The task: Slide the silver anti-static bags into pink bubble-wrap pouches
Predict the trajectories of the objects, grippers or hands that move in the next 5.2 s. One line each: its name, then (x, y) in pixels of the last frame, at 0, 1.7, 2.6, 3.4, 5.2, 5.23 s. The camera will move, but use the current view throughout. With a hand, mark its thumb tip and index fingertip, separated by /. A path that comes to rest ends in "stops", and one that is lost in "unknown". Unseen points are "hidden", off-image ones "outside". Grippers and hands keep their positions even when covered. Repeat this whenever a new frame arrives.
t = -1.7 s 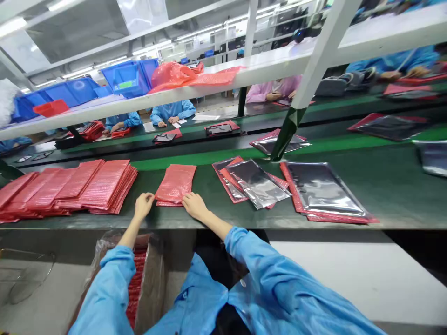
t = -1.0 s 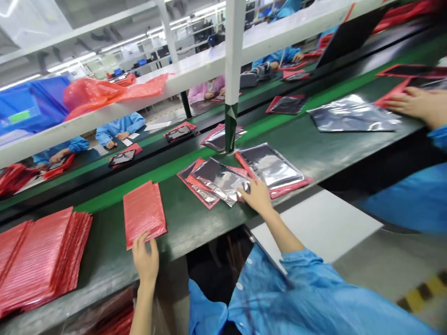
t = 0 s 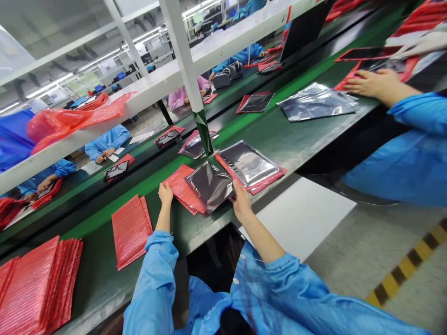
silver anti-static bag: (210, 184) (247, 237) (232, 230) (223, 293) (100, 200) (94, 202)
pink bubble-wrap pouch: (184, 186) (189, 192) (191, 200) (196, 223) (132, 225) (123, 222)
left hand: (166, 183)/(169, 185) (200, 213)/(200, 216) (201, 232)/(203, 229) (201, 259)/(187, 244) (68, 217)/(78, 225) (63, 220)/(72, 228)
right hand: (233, 181)/(231, 186) (262, 210)/(263, 214) (256, 220)/(252, 226) (225, 242)/(227, 233) (121, 165)/(128, 178) (118, 173)/(125, 183)

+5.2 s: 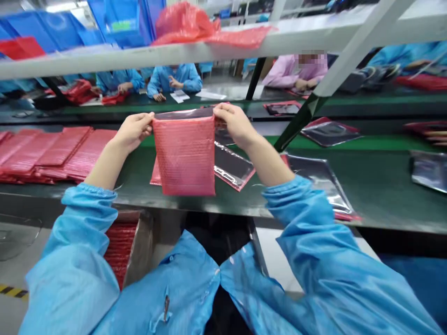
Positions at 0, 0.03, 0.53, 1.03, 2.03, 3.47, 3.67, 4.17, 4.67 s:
pink bubble-wrap pouch: (185, 155) (181, 148) (173, 161) stops
silver anti-static bag: (245, 130) (245, 130) (245, 130) hidden hidden (226, 192) (230, 196) (302, 211) (304, 174)
pink bubble-wrap pouch: (242, 121) (242, 121) (242, 121) hidden hidden (205, 178) (205, 164) (201, 169) (205, 178)
left hand: (153, 113)/(154, 125) (149, 113)/(150, 124) (155, 185)/(154, 182) (200, 200)/(204, 192) (209, 190)/(213, 188) (219, 166)/(220, 167) (214, 163)/(213, 163) (188, 146)/(188, 147) (198, 153)/(194, 148)
right hand: (224, 94)/(215, 112) (217, 100)/(210, 115) (221, 150)/(221, 149) unknown

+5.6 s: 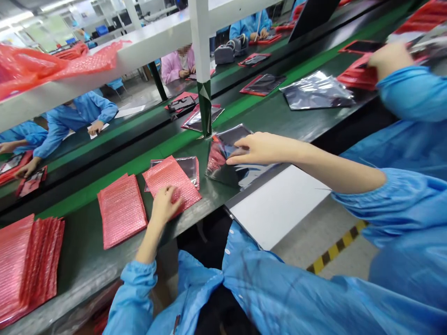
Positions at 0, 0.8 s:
silver anti-static bag: (236, 156) (242, 202)
left hand: (178, 195)/(174, 186) (175, 202)/(174, 202)
right hand: (227, 160)/(241, 158) (265, 205)/(262, 208)

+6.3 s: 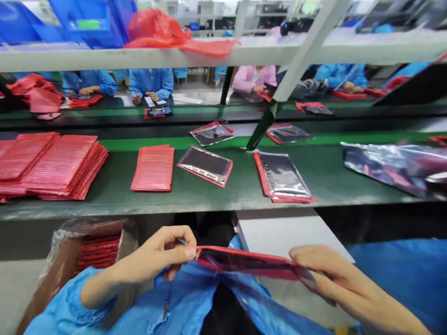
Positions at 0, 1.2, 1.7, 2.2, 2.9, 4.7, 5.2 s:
silver anti-static bag: (212, 134) (203, 133) (202, 137) (208, 151) (223, 186) (324, 268) (283, 249)
pink bubble-wrap pouch: (206, 127) (200, 124) (198, 128) (210, 146) (240, 191) (253, 186) (229, 171)
left hand: (199, 261)/(187, 269) (136, 201)/(132, 196) (138, 205)/(131, 199) (152, 199)/(148, 196) (202, 194)/(205, 195) (227, 163)/(225, 164) (226, 191)/(223, 183)

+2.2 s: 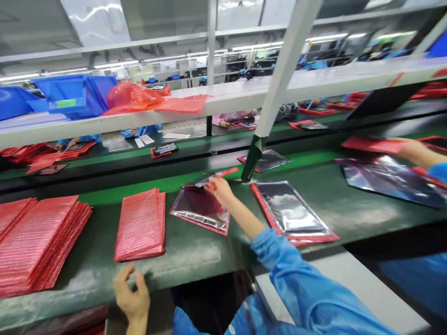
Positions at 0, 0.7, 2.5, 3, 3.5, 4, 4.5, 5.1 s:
silver anti-static bag: (201, 190) (224, 241) outside outside (302, 311) (281, 286) (269, 276) (276, 283)
pink bubble-wrap pouch: (202, 185) (245, 244) (259, 241) (227, 217) (225, 215) (224, 215) (221, 214) (229, 221)
left hand: (141, 269)/(136, 263) (203, 247)/(206, 247) (223, 208)/(221, 209) (229, 239)/(224, 228) (224, 239)/(222, 239) (225, 246)/(225, 246) (206, 241)/(207, 240) (221, 256)/(218, 255)

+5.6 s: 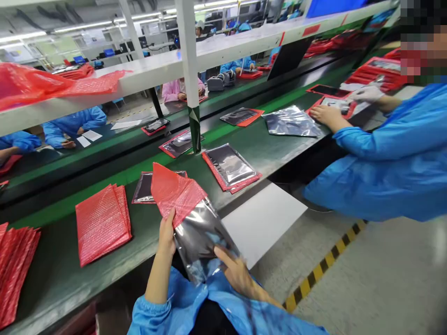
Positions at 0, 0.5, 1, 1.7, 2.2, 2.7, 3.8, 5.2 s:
silver anti-static bag: (203, 237) (197, 271) (199, 284) (200, 296) (201, 290) (202, 288) outside hidden
pink bubble-wrap pouch: (176, 193) (180, 210) (183, 220) (191, 231) (196, 229) (196, 223) (192, 314) (104, 225)
silver anti-static bag: (147, 187) (147, 187) (147, 187) (147, 187) (147, 187) (147, 187) (147, 187) (172, 189)
pink bubble-wrap pouch: hidden hidden (185, 186) (185, 186) (185, 186) (185, 186) (185, 186) (164, 202)
left hand: (172, 209)/(175, 208) (180, 236)/(172, 225) (170, 253)/(168, 251) (163, 299)/(165, 305) (180, 269)/(173, 256) (176, 255)/(175, 250) outside (85, 256)/(82, 256)
right hand: (223, 245)/(214, 233) (207, 225)/(204, 215) (211, 249)/(205, 239) (222, 268)/(219, 272) (222, 267)/(220, 274) (221, 264)/(221, 271) (222, 285)/(244, 295) (137, 192)/(141, 193)

